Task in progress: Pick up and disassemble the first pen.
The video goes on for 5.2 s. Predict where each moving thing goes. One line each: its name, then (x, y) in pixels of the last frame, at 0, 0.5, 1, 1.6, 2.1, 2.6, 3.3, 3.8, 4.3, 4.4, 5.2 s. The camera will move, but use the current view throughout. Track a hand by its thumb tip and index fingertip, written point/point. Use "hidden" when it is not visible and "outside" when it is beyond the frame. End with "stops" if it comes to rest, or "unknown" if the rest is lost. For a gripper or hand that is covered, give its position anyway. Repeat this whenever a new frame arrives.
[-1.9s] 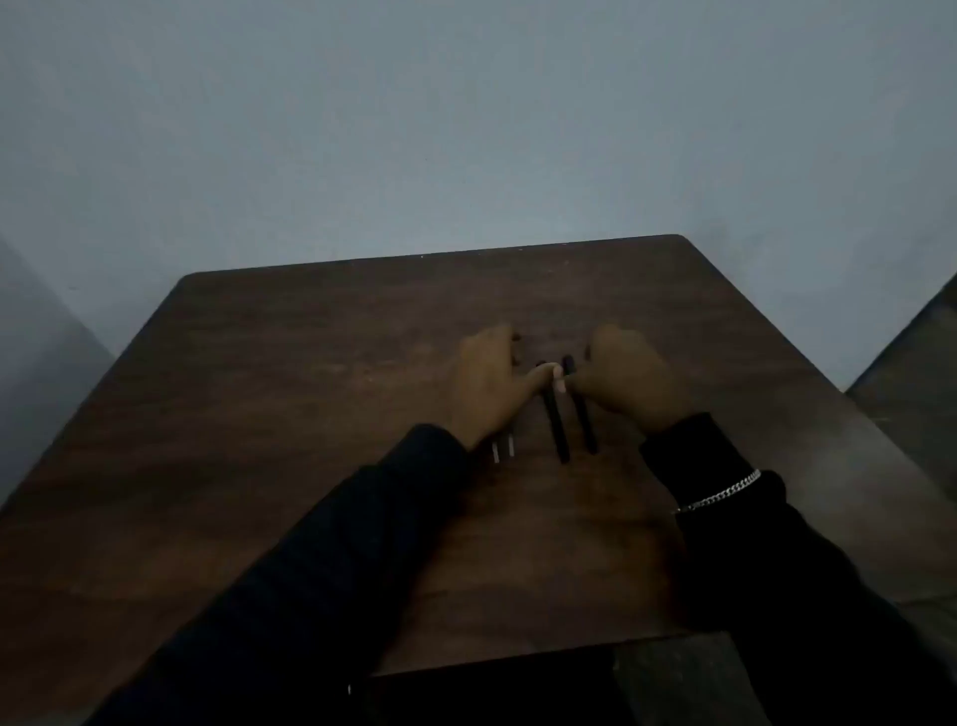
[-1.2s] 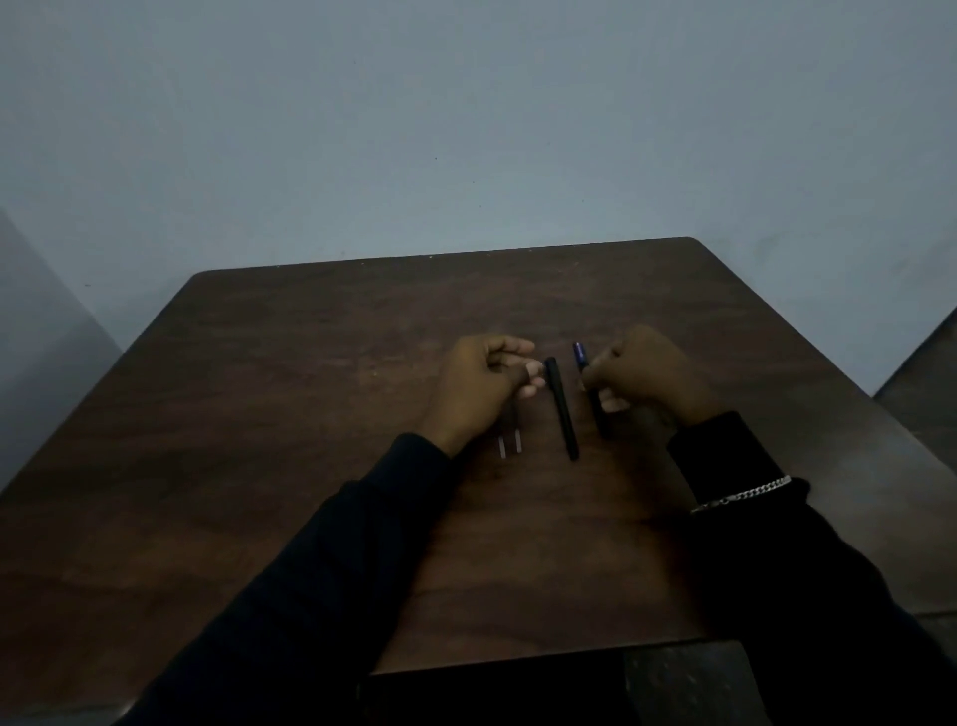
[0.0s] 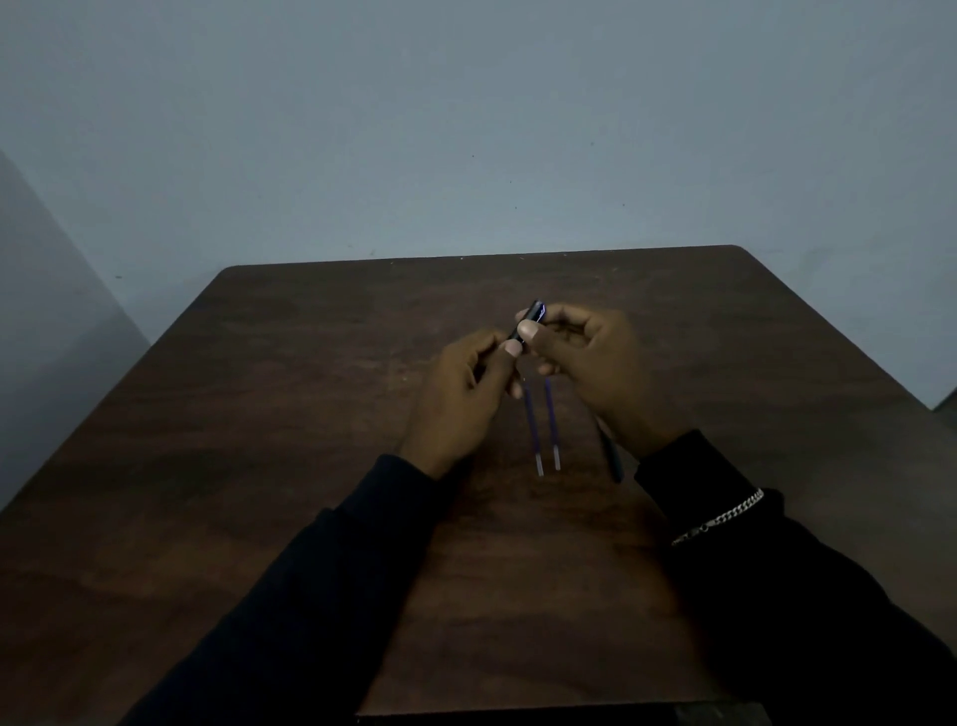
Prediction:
black pen barrel: (499, 353) (501, 353) (498, 357) (498, 356) (497, 358) (509, 363) (514, 375) (509, 370) stops
black pen cap: (532, 316) (537, 312) (603, 304) (622, 379) (631, 388) stops
blue and black pen tip section: hidden hidden (524, 328) (524, 326) (523, 328) (535, 333) (548, 363) (540, 357) (552, 342) (551, 343) (553, 352)
left hand: (511, 339)/(522, 366) (515, 335)/(538, 335) (511, 342)/(530, 344) (508, 344)/(527, 343) (508, 344)/(530, 346) (517, 355)/(537, 356) (527, 370)/(523, 378) (520, 361)/(516, 384) (520, 361)/(512, 393) (520, 362)/(516, 392) (526, 368)/(525, 382)
right hand: (526, 326)/(520, 318) (531, 321)/(522, 314) (604, 300)/(598, 305) (615, 381)/(631, 388) (635, 369)/(644, 387) (593, 295)/(613, 346) (537, 330)/(562, 386) (539, 329)/(555, 375) (543, 351)/(538, 355) (550, 357)/(537, 349) (539, 366)/(531, 349)

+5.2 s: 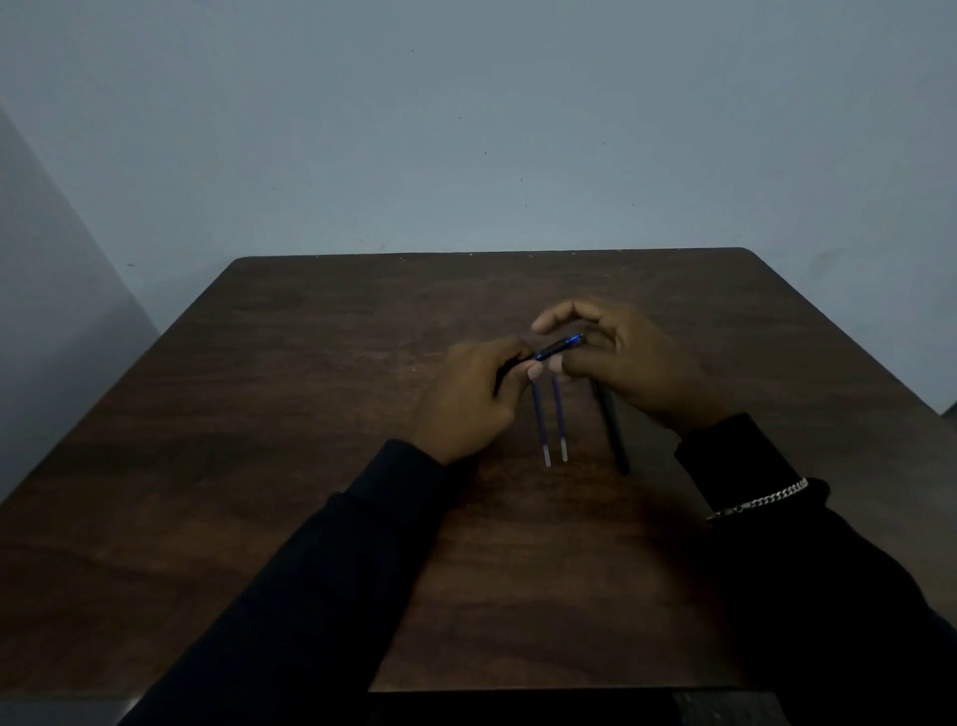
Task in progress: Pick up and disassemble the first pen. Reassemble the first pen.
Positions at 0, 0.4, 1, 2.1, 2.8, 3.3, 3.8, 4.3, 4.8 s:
blue and black pen tip section: (562, 344) (565, 348) (563, 351) (569, 334) (658, 314) (659, 370) (653, 379) stops
blue ink refill: hidden hidden hidden (524, 360) (543, 345) stops
right hand: (549, 357)/(541, 340) (550, 353)/(545, 356) (549, 341)/(555, 364) (562, 350)/(557, 339) (649, 319)/(659, 303) (653, 383)/(667, 380) (651, 374)/(669, 386) (673, 362)/(669, 379) (680, 362)/(674, 379)

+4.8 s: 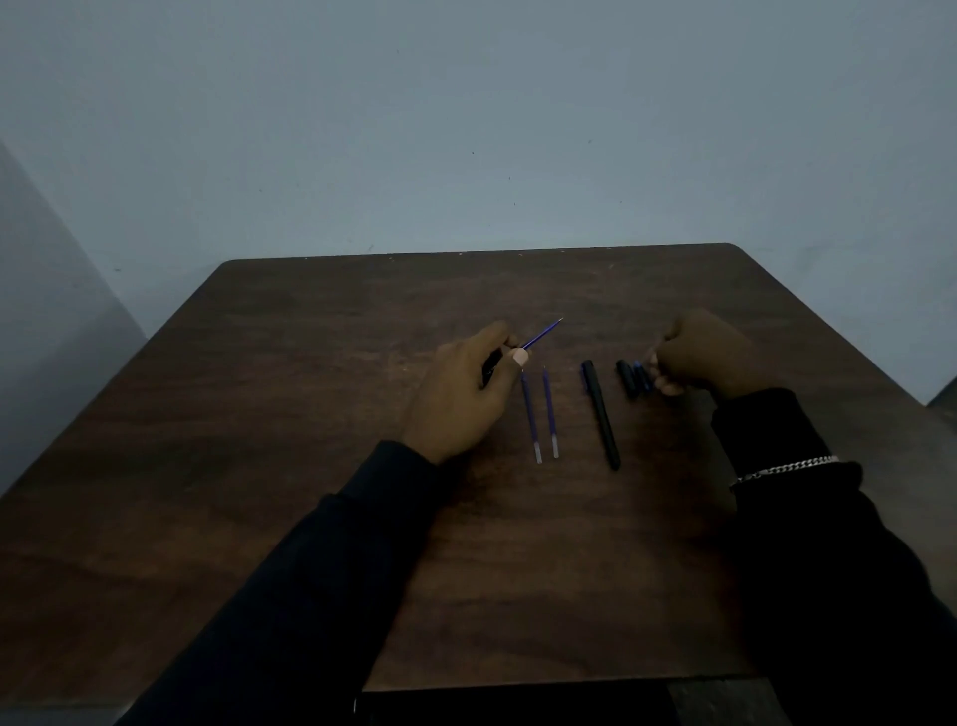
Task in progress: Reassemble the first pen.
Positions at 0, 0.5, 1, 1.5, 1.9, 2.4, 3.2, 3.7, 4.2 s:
black pen barrel: (492, 362) (492, 363) (491, 363) (455, 354) (411, 339) (390, 322) (401, 325) (459, 349) (462, 354)
blue ink refill: (531, 341) (529, 343) (533, 338) (551, 320) (473, 362) (407, 403) (416, 426) stops
left hand: (520, 347)/(518, 364) (521, 348)/(523, 360) (520, 346)/(527, 357) (483, 348)/(487, 368) (409, 327)/(435, 336) (391, 311)/(411, 308) (400, 312)/(420, 320) (465, 335)/(485, 351) (470, 337)/(492, 354)
right hand: (668, 356)/(662, 374) (541, 328)/(542, 330) (531, 340)/(530, 334) (579, 287)/(572, 293) (493, 334)/(492, 310) (419, 372)/(430, 360) (434, 360)/(451, 360) (547, 376)/(550, 368) (538, 377)/(540, 366)

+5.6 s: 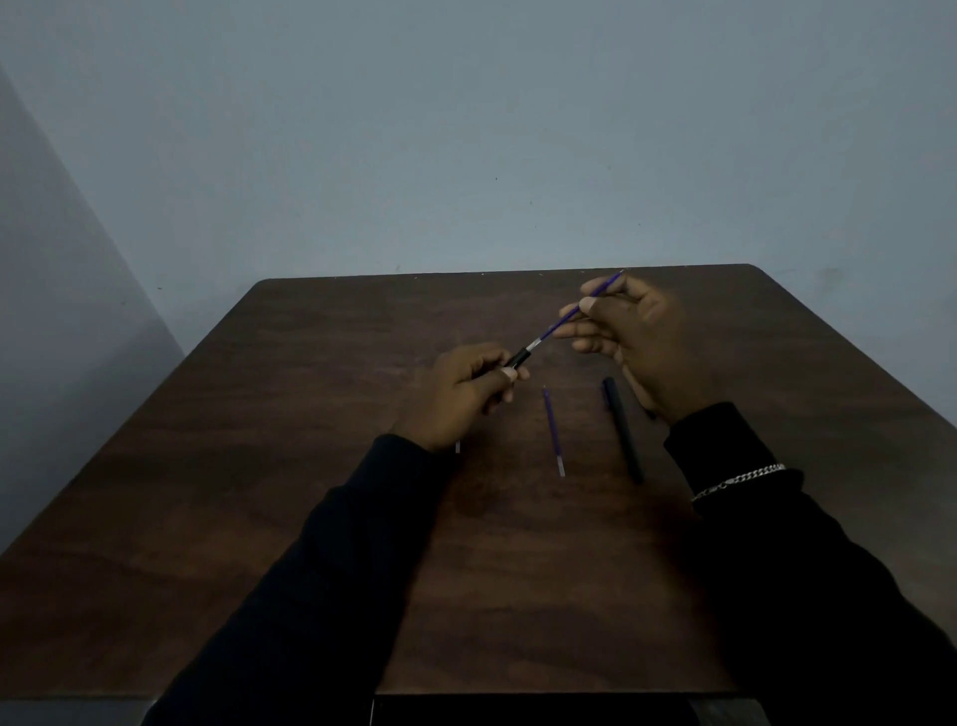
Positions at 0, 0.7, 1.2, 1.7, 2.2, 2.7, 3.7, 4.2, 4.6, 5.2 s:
black pen barrel: (501, 376) (508, 376) (507, 381) (510, 379) stops
blue and black pen tip section: (663, 396) (663, 396) (663, 396) (663, 396) (663, 396) (665, 395) (613, 301) (606, 305) (593, 314) (569, 339)
blue ink refill: (573, 313) (552, 342) (547, 354) (552, 354) (560, 359) (563, 360) (559, 357) (557, 356) (553, 356) hidden
left hand: (503, 368)/(518, 380) (517, 367)/(530, 383) (519, 376)/(532, 389) (525, 376)/(538, 388) (530, 378)/(543, 392) (534, 380)/(544, 393) (533, 375)/(540, 393) stops
right hand: (585, 299)/(581, 293) (554, 328)/(550, 324) (555, 340)/(558, 342) (558, 347)/(555, 338) (662, 371)/(677, 383) (666, 390)/(678, 391) (618, 298)/(614, 292) (609, 301)/(602, 293) (594, 314)/(587, 306) (573, 342)/(569, 328)

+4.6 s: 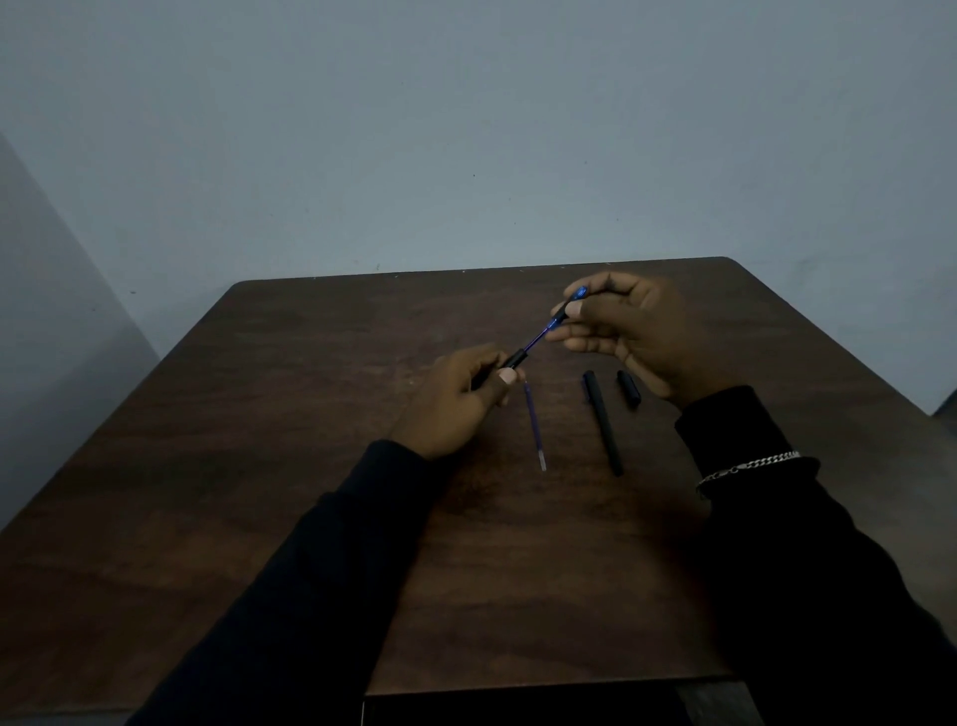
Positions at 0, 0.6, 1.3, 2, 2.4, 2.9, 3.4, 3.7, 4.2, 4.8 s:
blue and black pen tip section: (568, 307) (545, 333) (535, 357) (535, 357) (542, 347) (531, 353) (546, 346) (541, 344) (540, 343) (538, 337)
right hand: (570, 308)/(563, 300) (550, 336)/(546, 322) (542, 342)/(548, 357) (533, 336)/(556, 373) (541, 356)/(537, 342) (535, 337)/(538, 334) (545, 300)/(558, 364) (543, 349)/(540, 342) (538, 349)/(535, 345) (580, 297)/(582, 323)

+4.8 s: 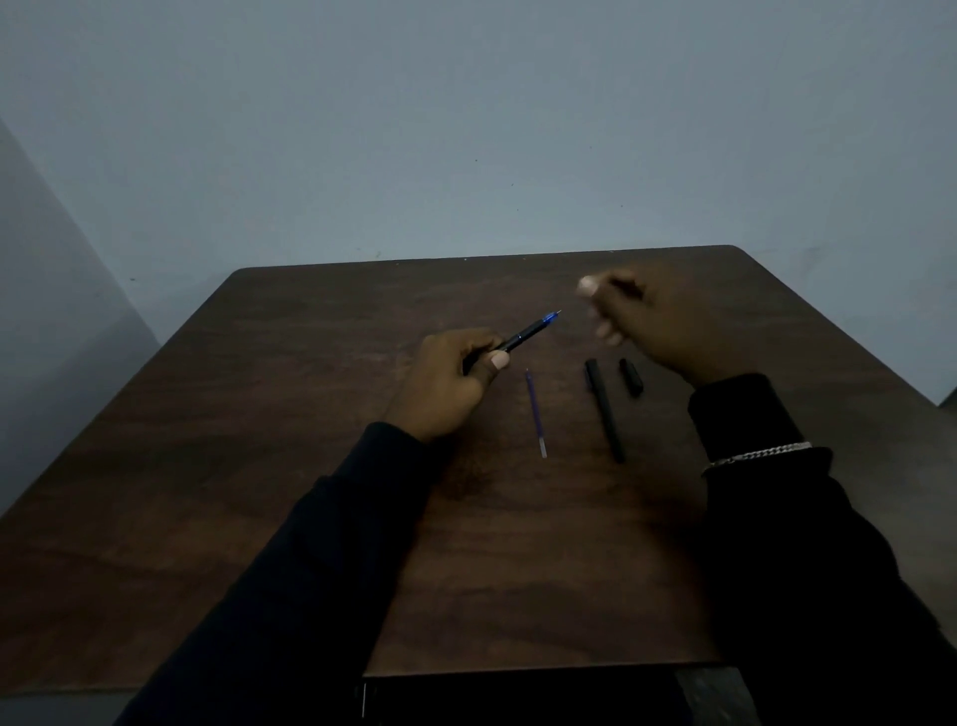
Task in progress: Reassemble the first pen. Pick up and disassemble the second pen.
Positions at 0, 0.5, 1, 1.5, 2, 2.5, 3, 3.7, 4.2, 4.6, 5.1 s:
black pen barrel: (492, 353) (497, 357) (497, 356) (498, 352) (498, 350) (497, 352) (549, 345) (643, 386) (642, 406) (641, 423) (641, 423)
black pen cap: (631, 377) (628, 374) (603, 313) (580, 290) (551, 308) (538, 317) (575, 302) (636, 352) (631, 363) (628, 372) hidden
left hand: (501, 353)/(502, 374) (506, 356)/(509, 374) (505, 355)/(503, 375) (505, 349)/(505, 372) (505, 349)/(505, 370) (502, 355)/(503, 378) (548, 344)/(549, 366) (652, 394)/(634, 390) (645, 391)/(636, 385) (615, 366)/(605, 368) (580, 369)/(584, 374)
right hand: (584, 283)/(585, 309) (619, 380)/(634, 366) (600, 320)/(601, 302) (581, 286)/(590, 273) (550, 306)/(564, 297) (542, 313)/(555, 306) (578, 289)/(581, 283) (646, 363)/(641, 369) (648, 359)/(653, 375) (631, 369)/(645, 374) (602, 375)/(611, 379)

